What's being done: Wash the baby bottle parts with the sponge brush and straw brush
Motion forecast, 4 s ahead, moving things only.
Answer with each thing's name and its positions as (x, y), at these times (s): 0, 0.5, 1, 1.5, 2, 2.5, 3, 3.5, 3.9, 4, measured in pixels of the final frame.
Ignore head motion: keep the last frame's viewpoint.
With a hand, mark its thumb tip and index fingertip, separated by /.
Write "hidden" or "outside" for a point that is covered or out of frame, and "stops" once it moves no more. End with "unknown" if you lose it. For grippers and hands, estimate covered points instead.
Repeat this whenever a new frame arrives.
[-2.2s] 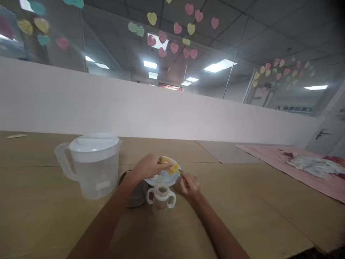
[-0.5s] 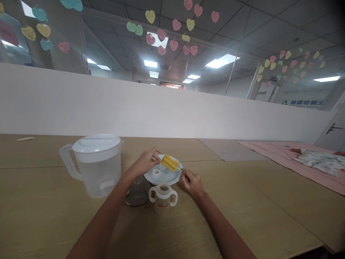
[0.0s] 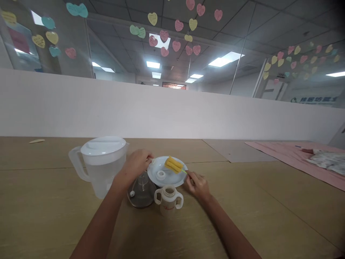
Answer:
yellow sponge brush with green handle: (178, 167) (177, 166) (180, 162) (186, 167) (177, 169) (181, 163) (195, 154) (196, 155) (176, 164) (175, 165)
baby bottle with white handles: (169, 200) (169, 200) (169, 200) (169, 200) (169, 200) (169, 200) (169, 201) (164, 156) (159, 155) (158, 156)
white bottle collar ring: (161, 175) (161, 175) (169, 168) (179, 159) (153, 172) (142, 196) stops
clear silicone nipple: (152, 161) (143, 195) (143, 195) (143, 195) (143, 195) hidden hidden hidden hidden hidden
left hand: (149, 161)/(152, 161) (146, 183)/(149, 180) (163, 180)/(162, 176) (178, 165)/(177, 164) (152, 178)/(153, 172) (146, 195)/(147, 190) (171, 213)/(176, 192) (172, 164)/(166, 145) (159, 160)/(166, 150) (159, 161)/(167, 153)
right hand: (188, 177)/(185, 173) (188, 177)/(185, 172) (193, 175)/(188, 168) (195, 175)/(190, 171) (193, 177)/(187, 175) (194, 176)/(190, 172) (197, 173)/(197, 162) (201, 173)/(196, 176) (191, 176)/(189, 174) (191, 176)/(190, 173)

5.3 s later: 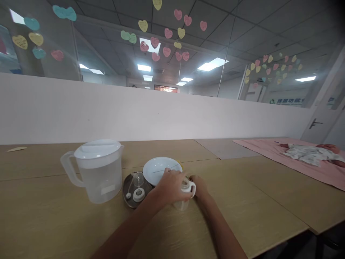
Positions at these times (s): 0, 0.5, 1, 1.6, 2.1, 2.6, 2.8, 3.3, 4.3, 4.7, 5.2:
baby bottle with white handles: (183, 194) (170, 197) stops
clear bottle straw with white weight: (130, 186) hidden hidden (142, 160) (157, 157) (158, 161) (160, 160) (159, 160) (163, 161) (162, 157) (162, 158)
thin wire straw brush: (160, 170) (160, 170) (160, 170) (152, 163) (162, 144) (159, 153) (161, 153) (160, 150) (150, 152) (157, 151) (161, 150)
left hand: (191, 192)/(189, 174) (161, 172)/(162, 173) (142, 177)/(139, 179) (138, 162)/(140, 165) (161, 159)/(161, 162) (162, 162)/(161, 168) (164, 161)/(163, 168) (161, 163)/(161, 169) (165, 164)/(163, 172) (162, 157)/(161, 165) (165, 158)/(163, 167)
right hand: (189, 180)/(189, 184) (185, 180)/(185, 184) (177, 162)/(179, 164) (163, 158)/(162, 159) (189, 131)/(178, 146) (180, 133)/(182, 157) (181, 133)/(184, 156) (184, 131)/(183, 154) (171, 136)/(173, 158) (166, 139)/(165, 156) (172, 140)/(171, 148)

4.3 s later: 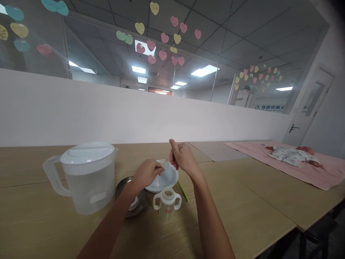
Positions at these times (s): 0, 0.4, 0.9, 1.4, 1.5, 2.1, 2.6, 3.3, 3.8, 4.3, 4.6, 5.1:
clear bottle straw with white weight: (162, 166) (161, 162) (160, 163) (160, 160) (160, 163) (159, 162) (159, 158) (159, 159) (157, 163) (161, 161) (162, 162) (162, 157)
thin wire straw brush: (167, 160) (167, 157) (167, 155) (166, 144) (163, 144) (165, 146) (168, 145) (165, 146) (164, 146) (166, 147) (167, 150) (174, 149)
left hand: (163, 168)/(160, 177) (159, 162)/(158, 170) (163, 162)/(161, 172) (162, 161)/(158, 171) (163, 162)/(159, 172) (163, 160)/(163, 169) (161, 158)/(165, 163) (161, 159)/(160, 168) (161, 158)/(163, 165) (161, 161)/(163, 168) (162, 163)/(164, 169) (163, 158)/(165, 165)
right hand: (170, 140)/(172, 162) (164, 142)/(163, 160) (170, 144)/(168, 151) (176, 140)/(176, 146) (177, 139)/(176, 149) (165, 145)/(160, 146) (167, 143)/(164, 144) (166, 145)/(161, 146) (164, 144)/(160, 145) (170, 142)/(169, 134) (171, 144)/(168, 142) (165, 151)/(162, 152)

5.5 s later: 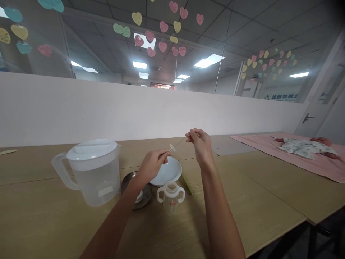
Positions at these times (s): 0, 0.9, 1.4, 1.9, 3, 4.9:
white bottle collar ring: (139, 196) (139, 196) (139, 196) (139, 196) (139, 196) (129, 187)
clear bottle straw with white weight: (170, 151) (156, 149) (168, 150) (162, 154) (159, 155) (172, 160)
thin wire straw brush: (181, 142) (165, 141) (181, 142) (196, 142) (161, 173) (161, 173)
left hand: (168, 152)/(169, 161) (156, 151)/(159, 153) (164, 154)/(168, 159) (157, 155)/(160, 161) (159, 158)/(160, 163) (129, 179)/(134, 179)
right hand: (190, 131)/(190, 132) (177, 133)/(175, 135) (193, 130)/(193, 134) (207, 133)/(207, 136) (162, 158)/(159, 157) (172, 158)/(169, 158)

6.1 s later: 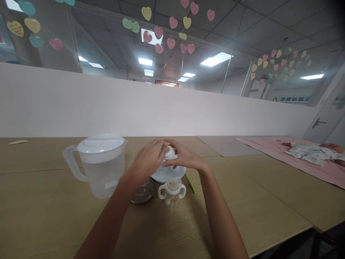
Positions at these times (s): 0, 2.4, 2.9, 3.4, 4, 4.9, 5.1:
baby bottle with white handles: (172, 193) (172, 193) (172, 193) (163, 192) (167, 192) stops
white bottle collar ring: (170, 154) (193, 129) (188, 170) (170, 182) (177, 184) (172, 186) (172, 185)
clear silicone nipple: (169, 149) (192, 126) (181, 151) (170, 176) (175, 176) (170, 178) (171, 177)
right hand: (166, 163)/(162, 144) (190, 126)/(189, 136) (185, 161)/(180, 165) (171, 176)/(168, 175) (173, 184)/(173, 169) (185, 176)/(185, 165) (179, 184)/(178, 167)

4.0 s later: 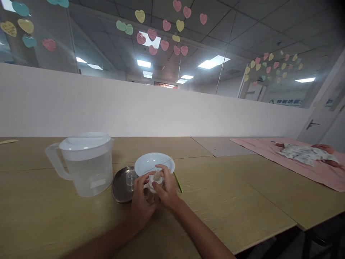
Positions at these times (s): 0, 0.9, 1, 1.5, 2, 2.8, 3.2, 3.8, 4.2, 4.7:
clear bottle cap: (130, 179) (130, 179) (130, 179) (130, 179) (130, 179) (129, 176) (129, 174) (157, 176) stops
right hand: (155, 183)/(156, 168) (167, 175)/(169, 165) (161, 183)/(162, 166) (159, 185)/(156, 169) (153, 184)/(157, 178) (153, 185)/(156, 178) (152, 186)/(160, 167) (154, 185)/(160, 167) (152, 184)/(160, 168) (158, 184)/(162, 166)

